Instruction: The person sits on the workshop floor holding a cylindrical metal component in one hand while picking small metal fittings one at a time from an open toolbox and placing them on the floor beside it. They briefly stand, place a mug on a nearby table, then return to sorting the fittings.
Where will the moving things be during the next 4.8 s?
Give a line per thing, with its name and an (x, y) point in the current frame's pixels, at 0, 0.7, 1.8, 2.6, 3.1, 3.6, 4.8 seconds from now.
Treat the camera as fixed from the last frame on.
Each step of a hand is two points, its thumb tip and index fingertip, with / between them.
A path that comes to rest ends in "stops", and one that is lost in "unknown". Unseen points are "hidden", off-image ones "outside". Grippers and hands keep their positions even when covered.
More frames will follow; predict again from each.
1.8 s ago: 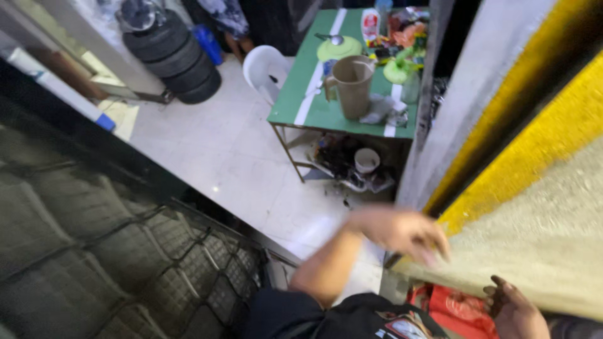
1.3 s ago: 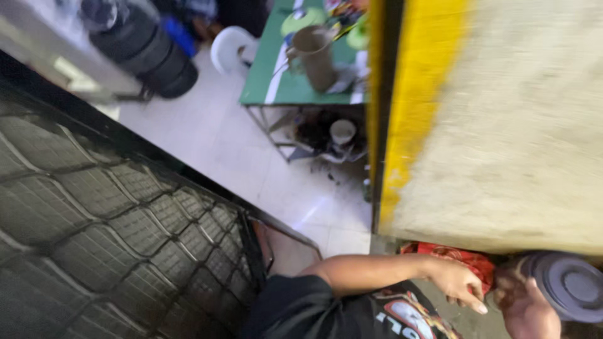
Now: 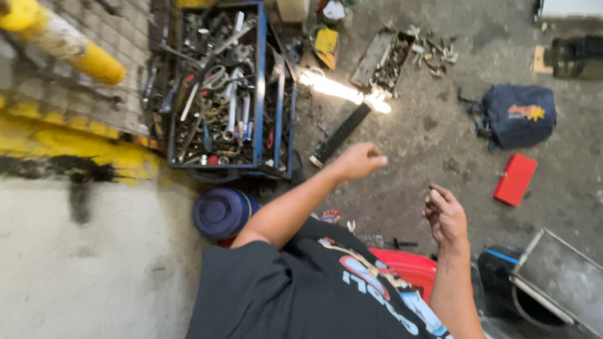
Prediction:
left hand: (388, 160)/(382, 158) (412, 87)/(409, 91) (408, 70)/(407, 72) (376, 62)/(371, 61) (376, 65)/(371, 63) (376, 64)/(371, 62) (382, 63)/(376, 61)
right hand: (435, 188)/(430, 183) (462, 93)/(456, 89) (426, 63)/(422, 60) (386, 62)/(390, 58) (389, 70)/(378, 70) (389, 76)/(388, 77) (382, 78)/(380, 79)

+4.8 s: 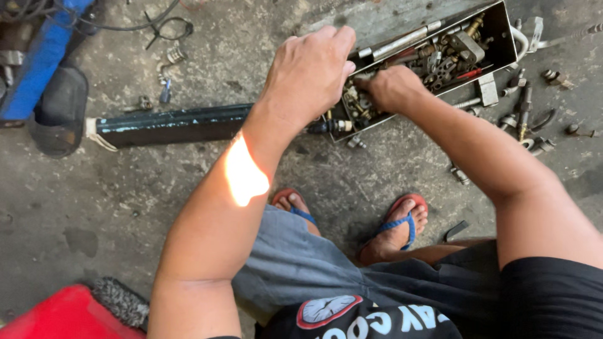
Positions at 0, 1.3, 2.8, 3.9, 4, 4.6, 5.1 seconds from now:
left hand: (353, 68)/(341, 49) (368, 63)/(359, 46) (376, 56)/(379, 43) (389, 64)/(383, 47) (388, 65)/(384, 48) (381, 68)/(374, 47) (382, 66)/(373, 48)
right hand: (366, 93)/(363, 89) (366, 104)/(374, 95) (396, 109)/(401, 109) (402, 85)/(390, 78) (417, 70)/(409, 62) (391, 86)/(389, 87) (399, 63)/(396, 66)

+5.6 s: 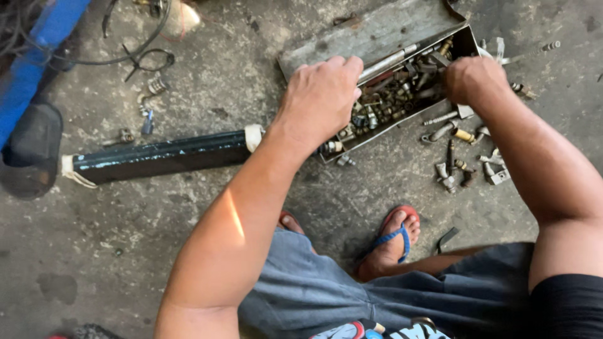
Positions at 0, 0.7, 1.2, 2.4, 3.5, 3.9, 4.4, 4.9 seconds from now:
left hand: (359, 92)/(349, 77) (364, 93)/(355, 77) (365, 95)/(356, 78) (361, 96)/(354, 79) (363, 94)/(354, 78) (362, 94)/(354, 77) (321, 89)/(309, 79) (327, 98)/(318, 95)
right hand: (447, 90)/(446, 87) (391, 111)/(371, 107) (440, 85)/(431, 77) (416, 104)/(398, 109) (374, 105)/(375, 101) (361, 94)/(365, 94) (356, 94)/(367, 88) (352, 95)/(348, 85)

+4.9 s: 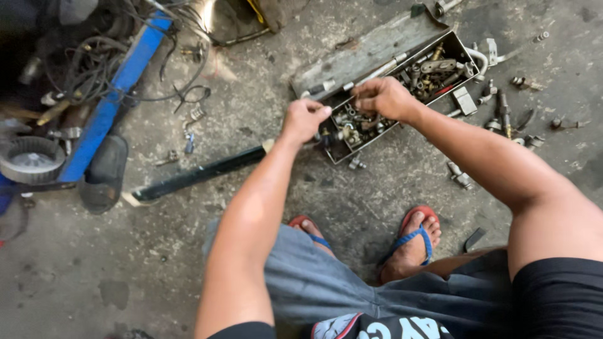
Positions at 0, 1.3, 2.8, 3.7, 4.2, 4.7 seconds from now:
dark blue finned core with pipes and gauge: (207, 172) (209, 175) (195, 182) stops
small brass fitting: (358, 92) (344, 51) (330, 69) (305, 90) (318, 95) (330, 100)
left hand: (332, 108)/(325, 107) (328, 99)/(326, 93) (310, 90)/(318, 76) (320, 107)/(322, 91) (325, 110)/(332, 98) (330, 119)/(336, 106)
right hand: (353, 101)/(349, 94) (348, 52)/(349, 45) (338, 68)/(340, 59) (321, 108)/(310, 83) (348, 102)/(313, 87) (359, 104)/(340, 88)

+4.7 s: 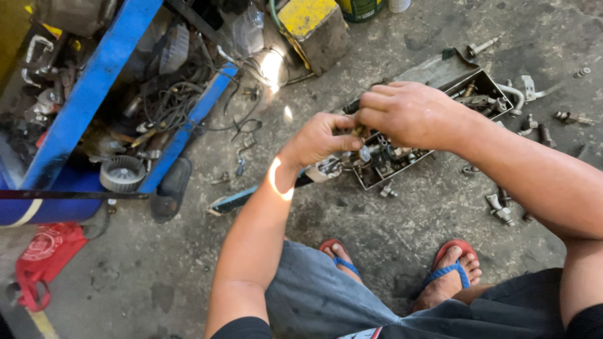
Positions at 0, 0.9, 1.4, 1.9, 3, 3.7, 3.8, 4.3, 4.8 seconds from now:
dark blue finned core with pipes and gauge: (242, 197) (250, 195) (252, 195) (253, 195) (263, 193) (258, 196) (256, 196) (252, 195) (256, 191)
small brass fitting: (360, 129) (389, 100) (395, 107) (400, 114) hidden hidden hidden (394, 101) (392, 107)
left hand: (361, 146)/(367, 136) (369, 150)/(371, 151) (379, 152)/(376, 156) (380, 151)/(376, 160) (387, 142)/(393, 133) (371, 114)/(378, 102) (368, 111)/(378, 99) stops
right hand: (386, 133)/(368, 119) (398, 112)/(390, 90) (397, 106)/(405, 110) (395, 93)/(407, 120) (389, 100)/(414, 117) (388, 103)/(402, 116) (381, 96)/(408, 118) (384, 119)/(402, 109) (384, 111)/(384, 118)

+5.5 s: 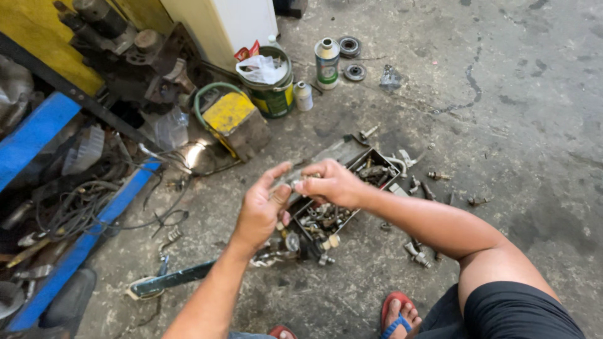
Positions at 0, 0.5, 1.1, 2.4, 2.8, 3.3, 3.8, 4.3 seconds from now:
dark blue finned core with pipes and gauge: (193, 274) (195, 270) (229, 275) (186, 275) (219, 251) (217, 257) (212, 262) (212, 255)
small brass fitting: (303, 182) (285, 193) (255, 212) hidden hidden hidden (297, 213) (293, 200)
left hand: (289, 187)/(290, 168) (290, 187)/(291, 166) (236, 209)/(249, 189) (338, 190)/(311, 207) (326, 152)/(305, 162) (344, 182)/(328, 188) (319, 220)/(301, 207) (307, 205)/(290, 174)
right hand: (300, 188)/(315, 197) (297, 179)/(311, 197) (248, 236)/(263, 208) (310, 217)/(311, 208) (307, 207)/(310, 198) (315, 225)/(307, 206) (304, 221)/(304, 212) (303, 195)/(307, 182)

